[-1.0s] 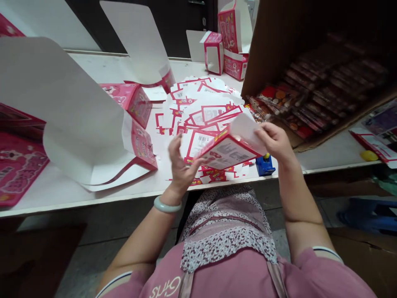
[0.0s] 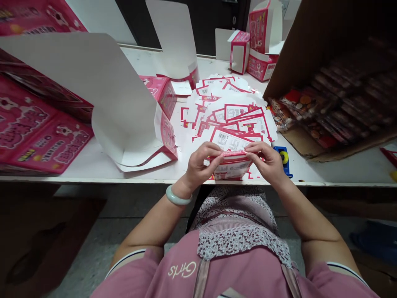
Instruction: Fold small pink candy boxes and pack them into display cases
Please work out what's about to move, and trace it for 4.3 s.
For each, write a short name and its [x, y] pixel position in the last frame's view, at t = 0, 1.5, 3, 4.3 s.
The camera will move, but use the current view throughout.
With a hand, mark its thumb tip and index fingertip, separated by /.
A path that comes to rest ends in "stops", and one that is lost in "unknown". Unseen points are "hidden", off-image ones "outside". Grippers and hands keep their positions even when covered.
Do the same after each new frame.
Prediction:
small pink candy box: [231, 164] [261, 160] [148, 156] [145, 157]
left hand: [221, 159]/[221, 157] [244, 156]/[261, 143] [144, 155]/[145, 154] [218, 154]/[222, 140]
right hand: [248, 155]/[246, 154] [260, 151]/[256, 139] [172, 138]/[167, 133] [243, 162]/[241, 155]

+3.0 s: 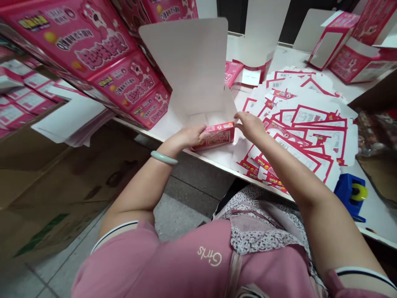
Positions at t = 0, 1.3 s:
left hand: [209, 133]/[208, 131] [270, 154]/[279, 141]
right hand: [235, 124]/[232, 118] [300, 174]/[300, 165]

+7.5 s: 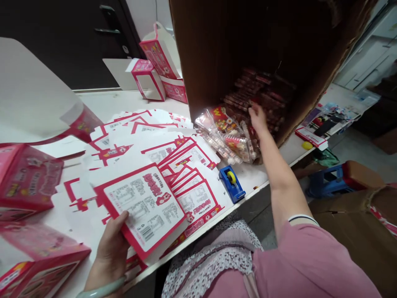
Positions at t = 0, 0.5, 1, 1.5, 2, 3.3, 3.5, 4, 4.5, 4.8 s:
small pink candy box: [143, 207] [115, 206] [145, 188] [139, 205] [184, 208] [180, 237] [173, 231] [195, 216] [194, 214] [194, 223]
clear gummy candy packet: hidden [239, 158] [236, 173] [214, 190] hidden hidden hidden hidden hidden hidden
left hand: [135, 209]/[133, 199] [120, 211]/[117, 196] [159, 209]/[146, 180] [163, 214]/[163, 189] [180, 233]/[157, 209] [169, 244]/[171, 240] [150, 239]/[138, 233] [184, 221]/[177, 216] [181, 223]/[174, 219] [188, 226]/[180, 227]
right hand: [242, 112]/[245, 110] [244, 170]/[242, 152] [248, 170]/[240, 155] [232, 184]/[230, 176] [216, 197]/[214, 175] [202, 221]/[194, 223] [225, 200]/[219, 185] [242, 191]/[242, 193] [243, 195]/[245, 200] [243, 203]/[243, 205]

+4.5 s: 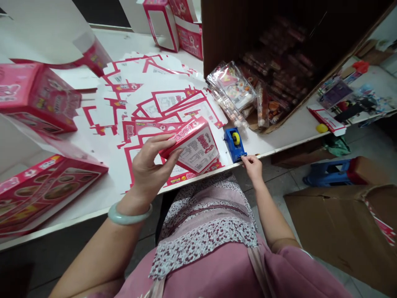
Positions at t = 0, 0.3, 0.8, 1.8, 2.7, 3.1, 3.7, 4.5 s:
small pink candy box: [194, 146] [191, 152] [190, 150] [182, 154] [192, 164] [191, 151] [190, 148] [172, 151]
left hand: [180, 152]/[174, 140] [186, 153]/[179, 148] [182, 146]/[189, 134] [171, 153]/[174, 140] [190, 161]/[183, 155] [179, 155]/[166, 150] [180, 154]/[168, 146] [149, 153]/[145, 139]
right hand: [242, 154]/[243, 160] [240, 156]/[240, 159] [200, 137]/[202, 110] [208, 135]/[206, 132] [216, 157]/[209, 150] [244, 151]/[244, 151] [243, 158]/[244, 162] [211, 149]/[213, 136]

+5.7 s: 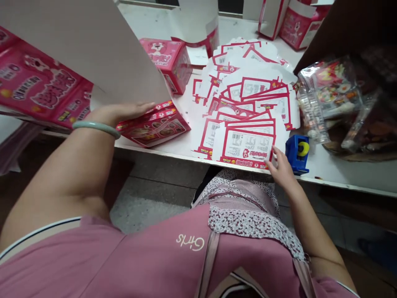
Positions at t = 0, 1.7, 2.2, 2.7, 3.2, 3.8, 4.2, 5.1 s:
small pink candy box: [248, 147] hidden [236, 89] [228, 107] [274, 131] [270, 146] [265, 149] [271, 138]
clear gummy candy packet: hidden [343, 86] [379, 112] [285, 141] hidden hidden hidden hidden
right hand: [266, 161]/[270, 147] [311, 112]/[323, 101] outside [309, 134]/[314, 119] [293, 141]/[317, 117] [294, 148]/[297, 138] [289, 147]/[287, 146] [302, 164]/[300, 165]

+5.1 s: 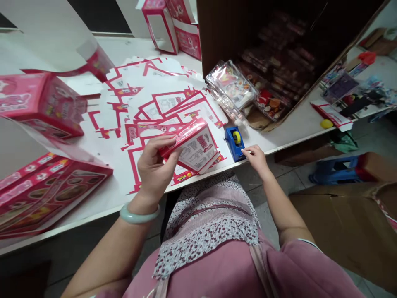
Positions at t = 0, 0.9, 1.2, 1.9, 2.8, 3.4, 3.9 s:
small pink candy box: [194, 147] [193, 150] [174, 138] [183, 158] [184, 162] [194, 149] [195, 148]
left hand: [182, 149]/[175, 142] [183, 150]/[192, 134] [133, 148]/[119, 140] [155, 156]/[157, 146] [172, 165]/[171, 161] [185, 153]/[173, 147] [187, 155]/[173, 136]
right hand: [241, 151]/[241, 153] [189, 139]/[190, 113] [221, 144]/[221, 133] [199, 140]/[198, 138] [203, 157]/[199, 152] [242, 150]/[241, 152] [224, 158]/[219, 156]

